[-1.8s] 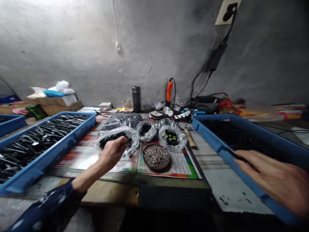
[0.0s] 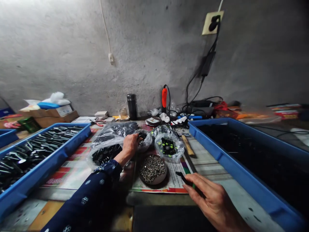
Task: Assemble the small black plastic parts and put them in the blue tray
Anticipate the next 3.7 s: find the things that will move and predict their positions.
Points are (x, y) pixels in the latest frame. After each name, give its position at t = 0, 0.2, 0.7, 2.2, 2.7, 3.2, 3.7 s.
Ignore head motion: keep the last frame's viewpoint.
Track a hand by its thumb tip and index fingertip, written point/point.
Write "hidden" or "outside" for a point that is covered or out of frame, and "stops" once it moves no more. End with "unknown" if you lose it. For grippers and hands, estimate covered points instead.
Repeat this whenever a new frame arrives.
long black plastic handle with green spot: (188, 182) (189, 181) (174, 181) (163, 211) (161, 219) (159, 215) (167, 215)
long black plastic handle: hidden hidden (160, 179) (149, 197) (146, 199) (145, 196) (153, 203)
left hand: (140, 139)/(137, 139) (141, 137)/(139, 140) (166, 182)/(160, 192) (158, 199)/(163, 196) (157, 201)/(162, 197) (160, 202)/(160, 193) (157, 209)/(156, 213)
right hand: (189, 182)/(182, 181) (188, 180)/(183, 181) (172, 186)/(167, 187) (160, 223)/outside (155, 224)/outside (154, 224)/outside (160, 221)/(156, 203)

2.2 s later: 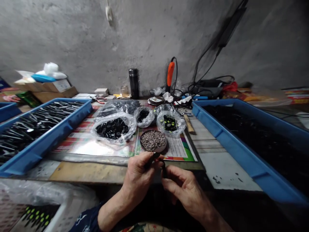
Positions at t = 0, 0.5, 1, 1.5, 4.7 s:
long black plastic handle with green spot: (163, 171) (161, 176) (160, 173) (166, 173) (157, 175)
left hand: (160, 162)/(164, 160) (158, 163)/(163, 161) (161, 164)/(161, 158) (159, 167)/(157, 172) (158, 176)/(157, 179)
right hand: (160, 178)/(162, 186) (156, 178)/(160, 189) (155, 179)/(157, 188) (161, 176)/(157, 165) (157, 169)/(161, 176)

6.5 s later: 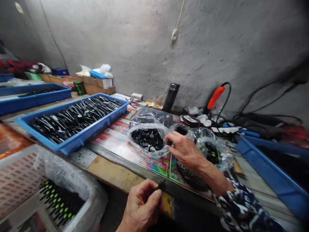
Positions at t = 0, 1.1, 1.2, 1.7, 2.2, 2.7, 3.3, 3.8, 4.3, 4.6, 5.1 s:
long black plastic handle with green spot: (160, 188) outside outside outside outside outside (204, 209) (197, 200) (195, 201) stops
short black plastic piece with round head: (169, 142) (222, 224) (225, 227) outside outside (227, 231) (208, 201) (199, 193) (198, 194) stops
left hand: (163, 188)/(159, 195) outside outside outside outside outside (213, 211)/(197, 212) (204, 202)/(190, 205) (203, 204)/(190, 206) stops
right hand: (170, 145)/(166, 145) (226, 214)/(218, 215) (228, 217)/(221, 219) outside (225, 224)/outside (229, 223)/(216, 224) (215, 186)/(210, 180) (202, 188)/(199, 180) (202, 187)/(198, 181) (201, 186)/(200, 186) (200, 184)/(200, 188)

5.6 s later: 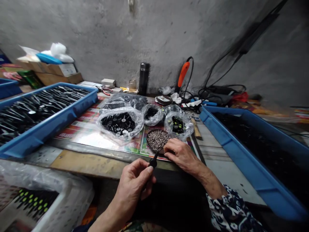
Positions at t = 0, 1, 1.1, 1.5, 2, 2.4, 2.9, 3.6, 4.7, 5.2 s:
long black plastic handle with green spot: (152, 166) (158, 171) (159, 172) (159, 174) (160, 177) (159, 177) (162, 179) (168, 188) stops
short black plastic piece with round head: (154, 160) (161, 164) (162, 166) (163, 167) (164, 169) (163, 169) (166, 171) (171, 184) stops
left hand: (155, 165)/(150, 170) (163, 172)/(157, 175) (164, 173)/(157, 177) (167, 178)/(160, 179) (170, 180)/(163, 186) (170, 180)/(162, 185) (172, 183)/(162, 187) (178, 190)/(165, 193) (178, 193)/(166, 196) (177, 192)/(164, 194)
right hand: (167, 152)/(166, 155) (167, 171)/(165, 177) (167, 173)/(165, 178) (166, 172)/(165, 178) (161, 172)/(161, 174) (161, 171)/(161, 175) (162, 173)/(163, 178) (173, 170)/(167, 182) (174, 173)/(169, 183) (171, 176)/(166, 177)

